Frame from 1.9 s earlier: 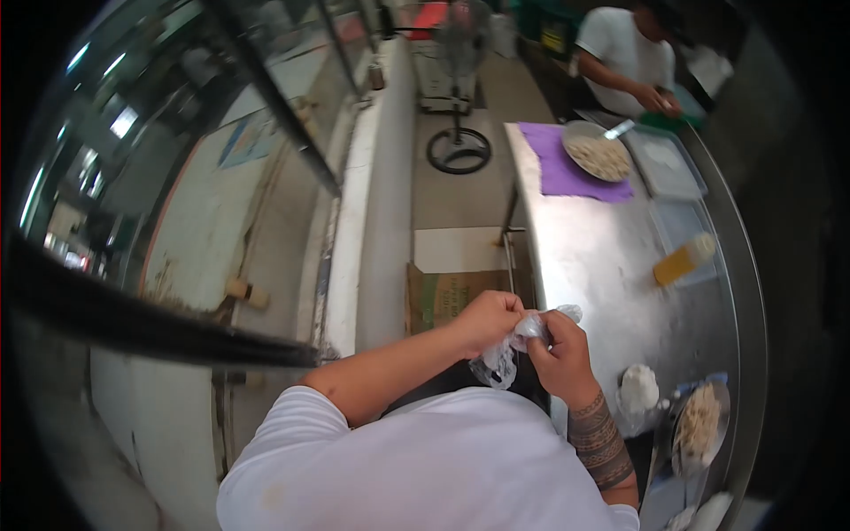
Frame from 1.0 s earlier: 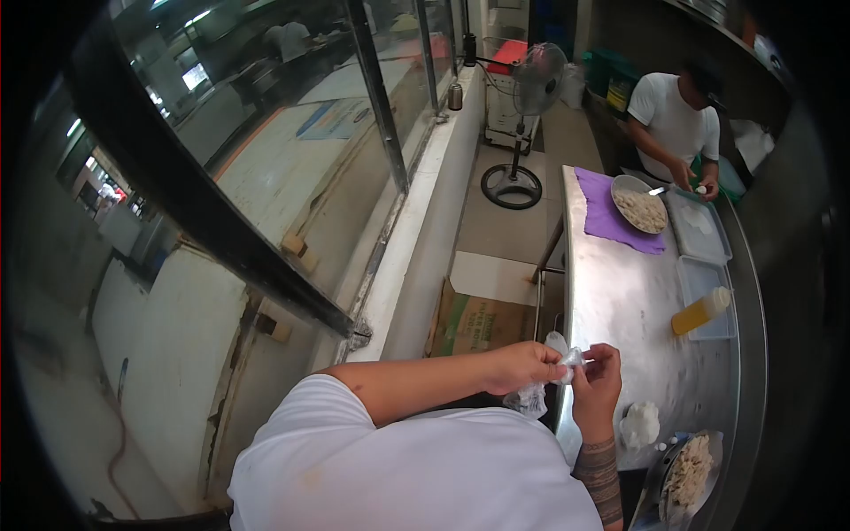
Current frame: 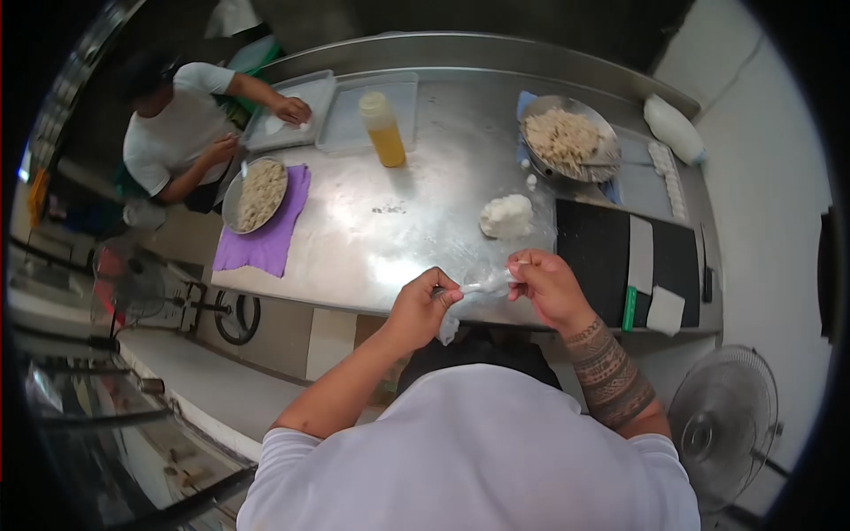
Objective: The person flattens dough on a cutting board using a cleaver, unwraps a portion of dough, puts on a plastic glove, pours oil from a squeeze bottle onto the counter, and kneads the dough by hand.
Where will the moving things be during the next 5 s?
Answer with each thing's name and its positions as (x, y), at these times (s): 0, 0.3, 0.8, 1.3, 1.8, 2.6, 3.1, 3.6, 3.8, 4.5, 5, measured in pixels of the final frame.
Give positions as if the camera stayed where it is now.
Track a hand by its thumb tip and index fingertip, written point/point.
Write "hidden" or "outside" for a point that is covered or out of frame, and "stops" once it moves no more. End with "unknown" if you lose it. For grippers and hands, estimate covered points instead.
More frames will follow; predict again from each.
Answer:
crumpled clear plastic bag: (475, 289) (465, 310) (465, 104) (496, 79) stops
left hand: (458, 293)/(453, 292) (448, 313)/(446, 312) (398, 265)/(395, 256) (536, 253)/(516, 226) (529, 226)/(524, 225) (521, 251)/(518, 237) (538, 249)/(529, 250) (555, 308)/(559, 301) (573, 321)/(574, 314) (520, 275)/(514, 273) (397, 133)/(354, 131)
right hand: (515, 266)/(509, 270) (498, 289)/(501, 287) (522, 107)/(520, 107) (566, 260)/(556, 257) (552, 238)/(537, 232) (544, 260)/(539, 253) (535, 249)/(525, 236) (542, 264)/(529, 255) (543, 265)/(529, 263) (490, 216)/(505, 194) (484, 210)/(491, 184)

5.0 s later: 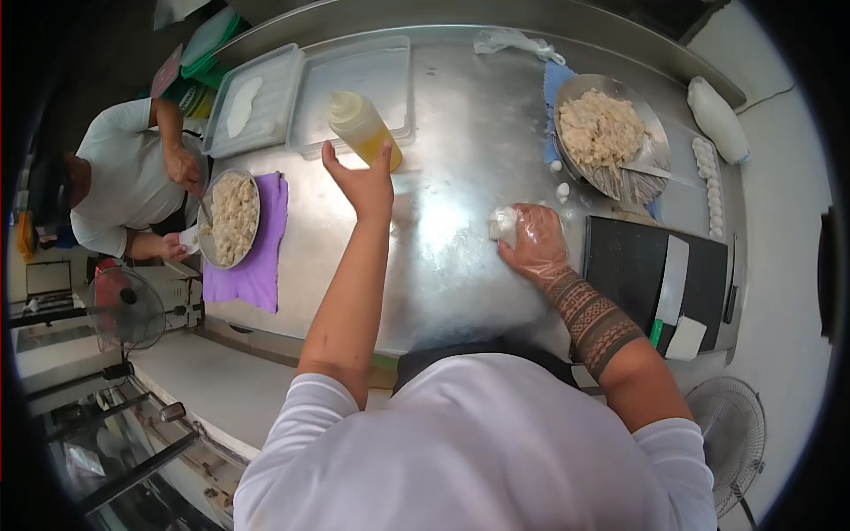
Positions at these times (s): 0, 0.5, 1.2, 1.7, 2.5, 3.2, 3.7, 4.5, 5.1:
lump of white dough: (513, 226) (526, 209) (623, 316) (628, 335) (470, 282) (472, 286) (494, 292) (469, 291) (466, 313)
squeeze bottle of yellow oil: (364, 131) (387, 250) (465, 343) (451, 372) (482, 165) stops
left hand: (387, 143)/(327, 144) (416, 254)/(379, 228) (488, 324)/(482, 326) (472, 355)/(467, 352) (507, 176)/(463, 134) (503, 298)/(505, 263) (502, 273)/(502, 242) (466, 318)/(464, 304) (487, 331)/(491, 323)
right hand: (506, 241)/(516, 208) (522, 204)/(532, 193) (652, 314)/(632, 293) (656, 336)/(639, 314) (468, 303)/(472, 275) (470, 302)/(456, 272) (470, 281)/(457, 253) (474, 265)/(470, 274) (446, 320)/(445, 305)

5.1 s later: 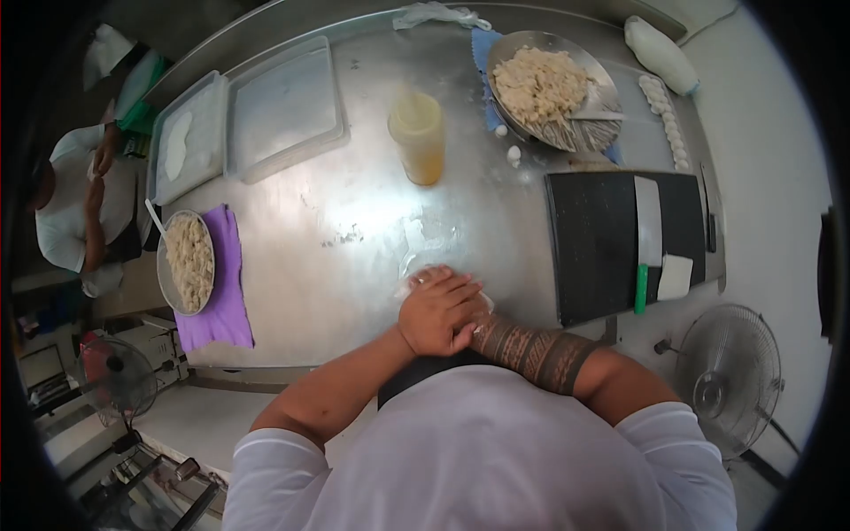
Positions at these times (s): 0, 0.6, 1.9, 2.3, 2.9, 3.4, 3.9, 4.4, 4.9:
lump of white dough: (441, 303) (447, 286) (403, 244) (490, 298) (451, 303) (442, 258) (446, 284) (458, 280) (454, 288)
left hand: (465, 317)/(468, 307) (471, 265)/(470, 237) (407, 237)/(374, 243) (472, 309)/(469, 291) (474, 305)/(472, 266) (473, 287)/(481, 258) (447, 216)/(417, 193) (456, 294)/(448, 257) (460, 290)/(458, 266)
right hand: (421, 315)/(416, 299) (423, 268)/(414, 246) (545, 304)/(541, 288) (486, 269)/(462, 276) (428, 296)/(421, 277) (431, 281)/(415, 251) (424, 263)/(419, 230) (490, 215)/(477, 240) (445, 282)/(448, 272)

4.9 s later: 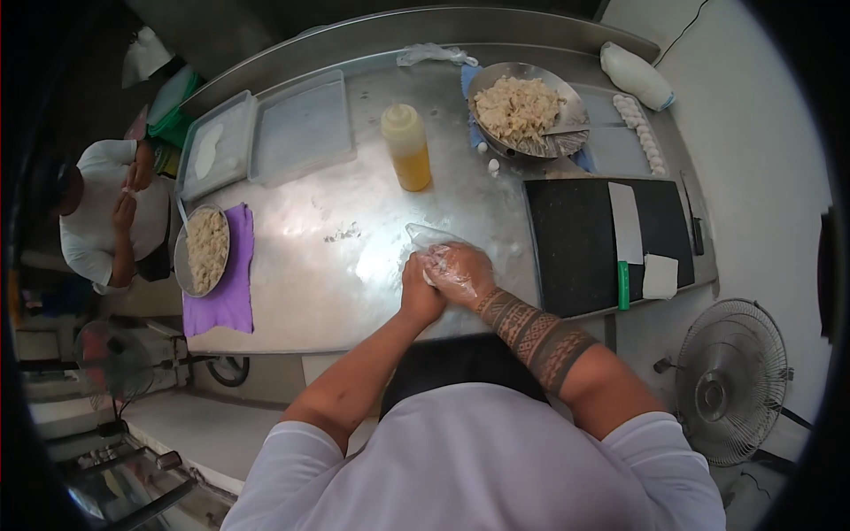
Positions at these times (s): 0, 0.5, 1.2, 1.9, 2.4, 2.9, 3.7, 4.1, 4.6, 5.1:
lump of white dough: (436, 273) (448, 265) (448, 260) (463, 286) (436, 284) (439, 266) (444, 275) (461, 283) (449, 277) (438, 260)
left hand: (443, 279)/(440, 255) (463, 287)/(465, 251) (477, 253)/(470, 222) (456, 306)/(453, 271) (450, 296)/(440, 255) (469, 295)/(478, 272) (446, 195)/(450, 192) (447, 289)/(455, 259) (456, 274)/(453, 251) (456, 266)/(459, 234)
right hand: (426, 262)/(431, 259) (460, 266)/(454, 235) (435, 257)/(429, 233) (471, 246)/(468, 266) (428, 282)/(442, 265) (421, 271)/(418, 246) (436, 242)/(436, 223) (513, 233)/(497, 243) (440, 255)/(447, 248) (434, 274)/(428, 250)

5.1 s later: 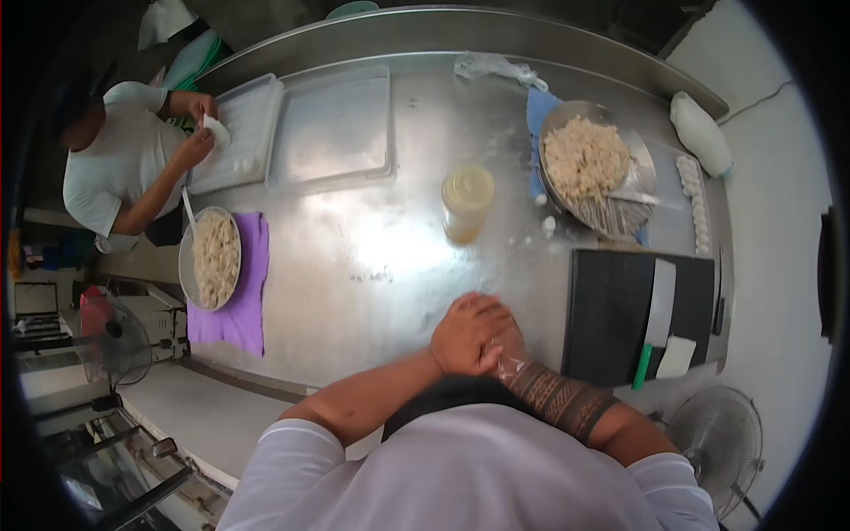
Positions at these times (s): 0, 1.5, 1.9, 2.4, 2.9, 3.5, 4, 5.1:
lump of white dough: (475, 332) (515, 372) (483, 349) (478, 329) (492, 320) (504, 370) (420, 321) (474, 339)
left hand: (496, 348)/(506, 314) (498, 385)/(516, 361) (478, 364)/(478, 317) (510, 368)/(522, 353) (522, 321)/(525, 296) (480, 388)/(495, 355) (406, 326)/(398, 298) (507, 369)/(511, 356)
right hand: (467, 339)/(464, 311) (532, 335)/(500, 337) (475, 353)/(482, 331) (472, 338)/(466, 312) (474, 302)/(471, 276) (556, 329)/(532, 328) (574, 348)/(551, 342) (467, 354)/(465, 325)

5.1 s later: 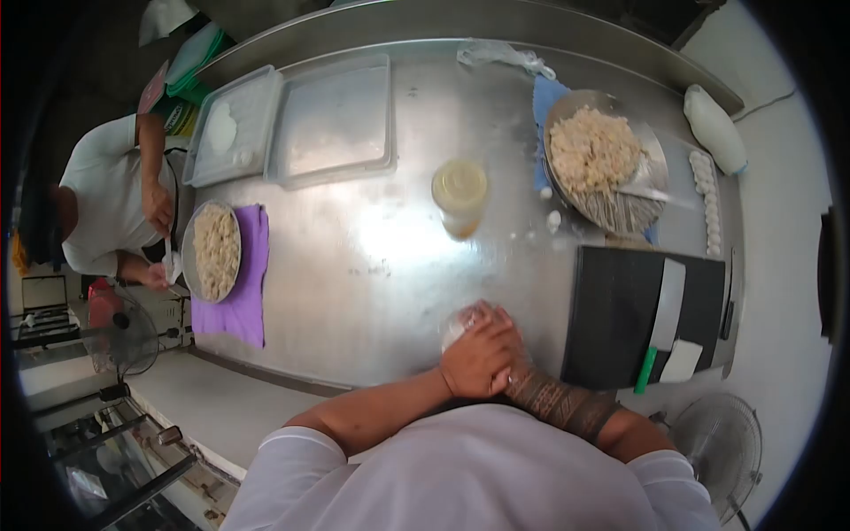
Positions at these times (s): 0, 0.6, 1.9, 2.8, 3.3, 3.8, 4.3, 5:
lump of white dough: (471, 337) (487, 324) (483, 344) (484, 310) (502, 331) (517, 369) (485, 334) (471, 306)
left hand: (504, 370)/(509, 357) (527, 298)/(521, 261) (482, 369)/(479, 318) (527, 328)/(538, 305) (512, 303)/(506, 268) (505, 384)/(522, 357) (480, 339)/(484, 308) (519, 340)/(530, 320)
right hand: (463, 352)/(462, 322) (480, 289)/(475, 257) (469, 345)/(488, 316) (479, 299)/(477, 265) (558, 304)/(539, 302) (537, 340)/(510, 336) (473, 333)/(488, 309) (480, 304)/(469, 285)

